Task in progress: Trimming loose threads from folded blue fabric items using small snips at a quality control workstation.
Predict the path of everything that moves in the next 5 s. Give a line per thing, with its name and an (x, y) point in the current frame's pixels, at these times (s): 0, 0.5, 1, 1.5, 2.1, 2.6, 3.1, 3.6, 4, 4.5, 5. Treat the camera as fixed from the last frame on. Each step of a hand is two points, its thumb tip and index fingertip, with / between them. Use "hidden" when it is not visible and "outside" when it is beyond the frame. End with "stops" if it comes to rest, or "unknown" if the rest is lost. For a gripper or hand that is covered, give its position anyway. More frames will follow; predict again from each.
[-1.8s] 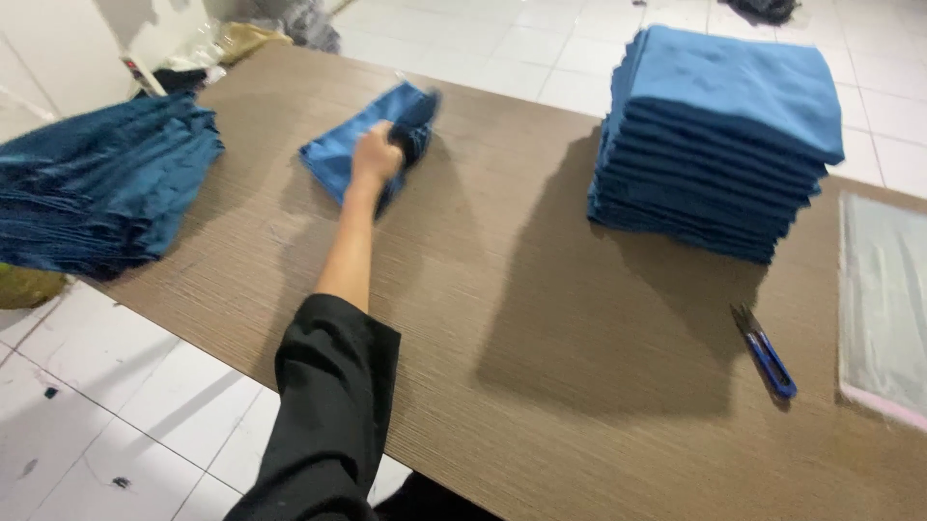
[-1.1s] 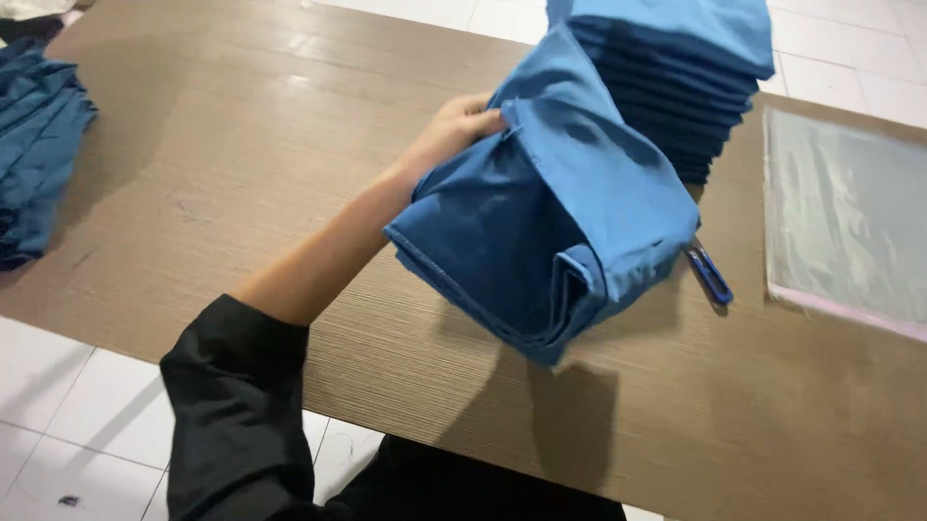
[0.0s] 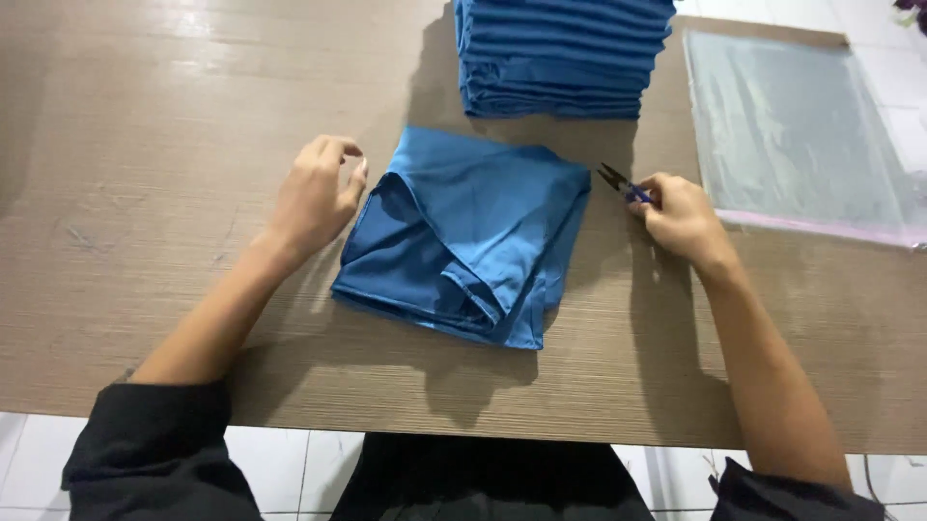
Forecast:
folded blue fabric piece: (466, 236) (466, 236) (466, 236) (480, 212) (473, 209) (476, 210) (484, 214) (482, 209) (500, 217) stops
blue-handled thread snips: (629, 187) (576, 242) (633, 217) (587, 104) (579, 223) (597, 235) (611, 246) (556, 262) (637, 266) (596, 273) (614, 218)
left hand: (366, 166)/(359, 152) (376, 175)/(375, 158) (379, 172)/(379, 163) (389, 191)/(386, 174) (391, 196)/(386, 174) (391, 195)/(387, 173) (391, 191)/(386, 178) (412, 211)/(414, 202) (415, 198)/(431, 207) (427, 259)/(426, 189) (546, 275)/(544, 256)
right hand: (637, 206)/(643, 192) (555, 254)/(562, 243) (619, 229)/(625, 215) (577, 124)/(578, 104) (564, 225)/(563, 208) (560, 250)/(577, 264) (585, 254)/(606, 233) (556, 282)/(566, 242) (621, 273)/(618, 241) (589, 280)/(585, 233) (596, 204)/(580, 214)

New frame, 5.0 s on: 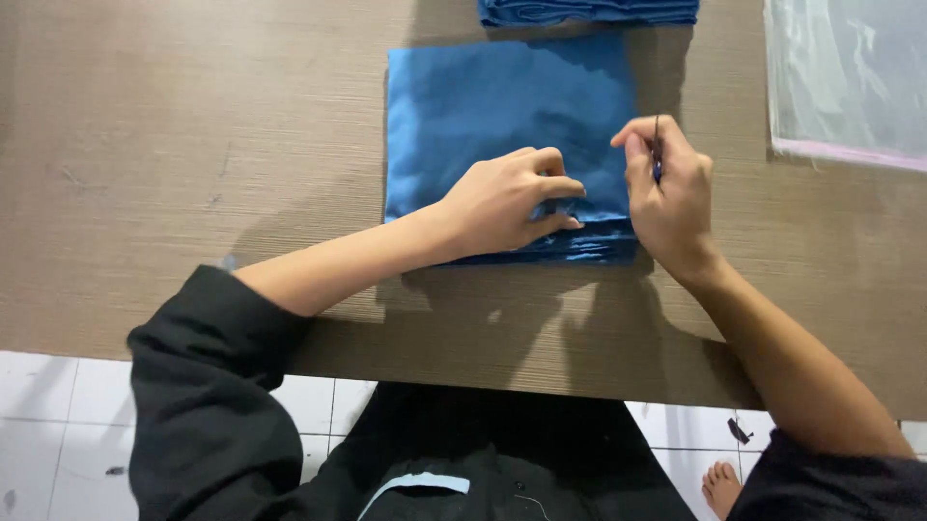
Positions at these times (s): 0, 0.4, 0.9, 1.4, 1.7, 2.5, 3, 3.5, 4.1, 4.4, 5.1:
blue-handled thread snips: (656, 153) (636, 168) (646, 172) (619, 202) (625, 193) (632, 213) (604, 222) (623, 211) (638, 187) (618, 206) (608, 232)
left hand: (571, 220)/(569, 198) (568, 198)/(562, 198) (571, 260)/(565, 226) (571, 208)/(565, 211) (563, 190)/(565, 203) (575, 195)/(573, 199) (570, 198)/(579, 205) (597, 318)/(585, 321) (560, 223)/(523, 220) (551, 233)/(541, 227) (557, 210)/(558, 203)
right hand: (635, 136)/(615, 148) (613, 161)/(598, 171) (620, 162)/(609, 172) (600, 204)/(599, 212) (604, 196)/(597, 207) (615, 222)/(621, 227) (613, 222)/(594, 228) (608, 230)/(619, 215) (614, 191)/(617, 180) (594, 213)/(598, 203) (589, 260)/(599, 252)

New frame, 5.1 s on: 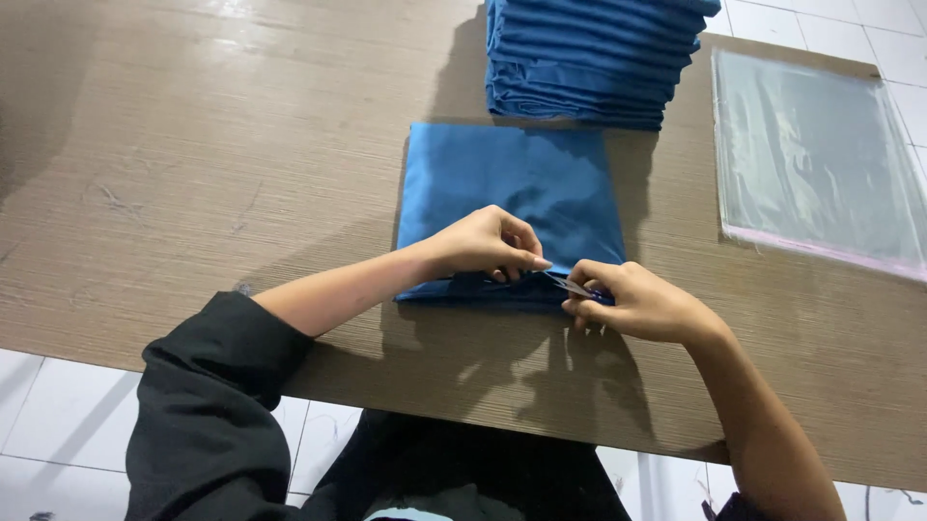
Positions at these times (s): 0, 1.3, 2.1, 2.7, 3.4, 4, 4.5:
blue-handled thread snips: (582, 289) (566, 279) (587, 277) (568, 274) (554, 273) (549, 275) (584, 272)
left hand: (540, 268)/(541, 262) (547, 264)/(548, 262) (523, 293)/(517, 276) (529, 269)/(524, 265) (526, 261)/(525, 261) (523, 264)/(524, 263) (537, 307)/(516, 291)
right hand: (566, 312)/(575, 306) (559, 289)/(550, 301) (574, 289)/(576, 279) (565, 279)/(569, 292) (552, 275)/(568, 295) (549, 279)/(572, 293) (557, 302)/(569, 280)

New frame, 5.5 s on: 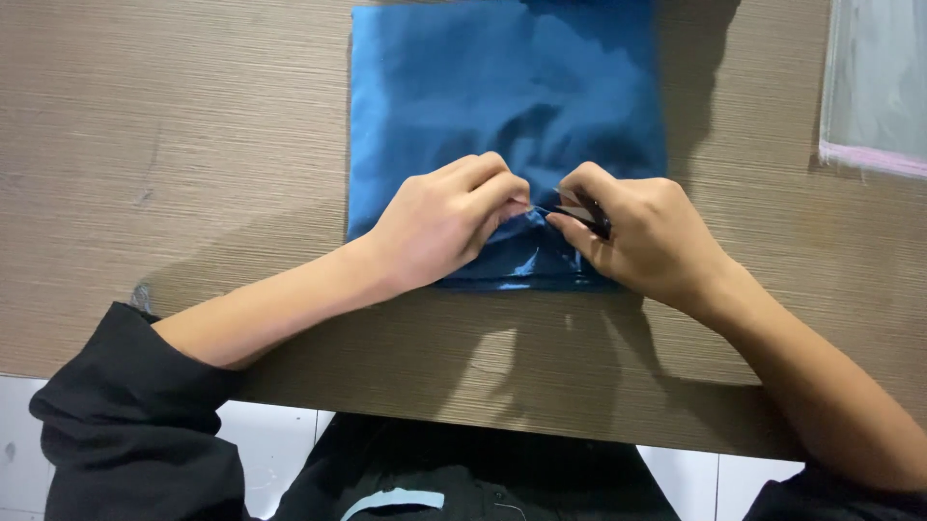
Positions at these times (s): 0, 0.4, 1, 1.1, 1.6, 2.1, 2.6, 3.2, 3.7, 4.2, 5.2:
folded blue fabric piece: (507, 142) (505, 137) (503, 133) (503, 134) (511, 132) (505, 139) (503, 140) (495, 137) (488, 143) stops
blue-handled thread snips: (582, 217) (576, 217) (560, 223) (560, 225) (576, 228) (587, 200) (583, 209) (540, 252) (491, 261) (480, 266) (492, 226)
left hand: (518, 203)/(522, 200) (516, 198)/(514, 190) (514, 200)/(513, 202) (513, 200)/(512, 202) (483, 193)/(477, 190) (443, 281)/(453, 234) (435, 264)/(431, 269) (417, 298)/(415, 299) (423, 260)/(423, 264) (424, 264)/(424, 269) (431, 259)/(409, 267)
right hand: (566, 223)/(566, 206) (568, 244)/(583, 225) (560, 235)/(579, 233) (559, 239)/(576, 233) (560, 249)/(577, 220) (566, 183)/(580, 171) (581, 188)/(582, 188) (534, 244)/(538, 229) (482, 274)/(511, 267) (469, 272)/(500, 273) (503, 230)/(460, 189)

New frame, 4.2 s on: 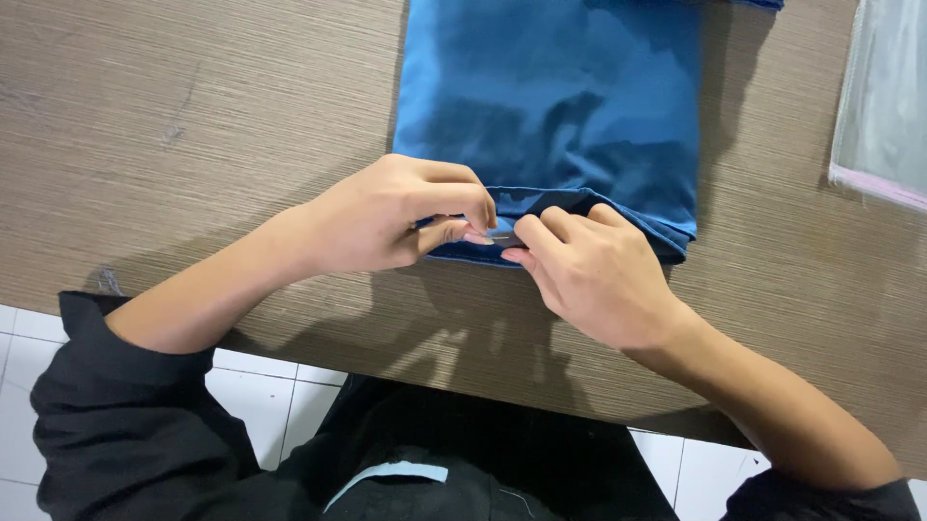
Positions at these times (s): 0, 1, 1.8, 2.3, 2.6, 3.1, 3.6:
folded blue fabric piece: (547, 119) (547, 120) (549, 124) (549, 123) (552, 120) (555, 127) (563, 131)
blue-handled thread snips: (519, 240) (535, 202) (502, 204) (537, 188) (604, 209) (630, 227) (624, 218)
left hand: (473, 230)/(475, 233) (476, 227)/(455, 232) (459, 213)/(449, 221) (287, 53)/(311, 63) outside (544, 221)/(568, 228) (569, 230)/(567, 238)
right hand: (508, 245)/(537, 249) (543, 208)/(509, 163) (503, 210)/(524, 209) (532, 203)/(545, 188) (588, 234)/(602, 217) (636, 235)/(621, 194) (611, 241)/(644, 213)

